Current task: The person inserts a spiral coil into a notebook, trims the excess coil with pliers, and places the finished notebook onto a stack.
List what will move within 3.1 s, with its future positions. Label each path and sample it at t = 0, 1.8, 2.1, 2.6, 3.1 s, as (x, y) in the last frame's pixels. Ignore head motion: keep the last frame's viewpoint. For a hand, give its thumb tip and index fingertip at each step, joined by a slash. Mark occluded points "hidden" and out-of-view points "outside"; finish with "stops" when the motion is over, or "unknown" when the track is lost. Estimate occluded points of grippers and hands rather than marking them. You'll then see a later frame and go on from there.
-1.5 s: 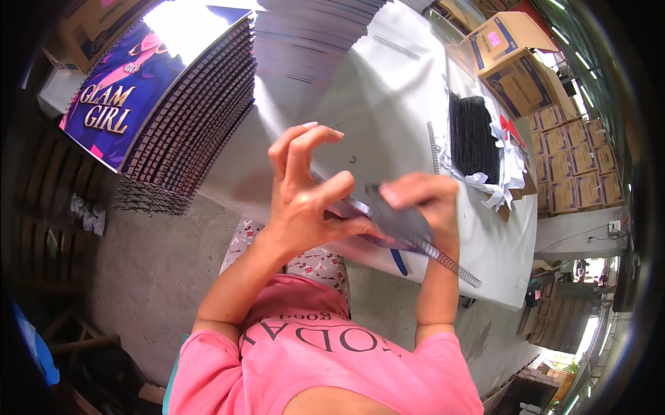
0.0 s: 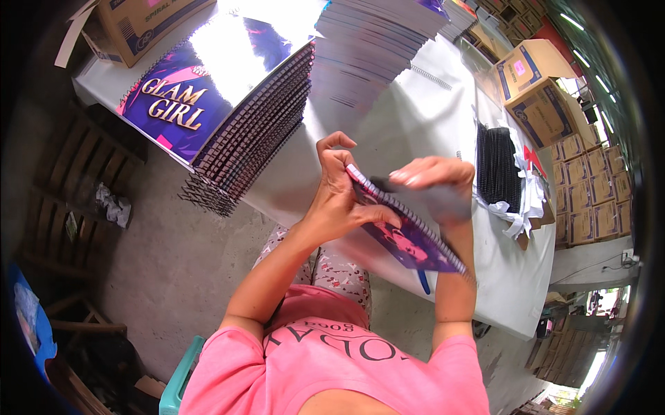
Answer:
purple spiral notebook: (407, 232) (391, 183) (400, 195) (396, 185) (400, 180)
blue-handled pliers: (423, 279) (477, 248) (465, 244) (417, 254) (394, 231)
black rubber pad: (428, 201) (411, 164) stops
left hand: (396, 226)/(351, 162) (349, 175)/(337, 161) (370, 189)/(361, 166) (369, 189)/(359, 170) (368, 193)/(371, 167)
right hand: (400, 183)/(390, 172) (464, 252)/(478, 232) (452, 254)/(467, 229) (398, 258)/(420, 222) (380, 249)/(394, 211)

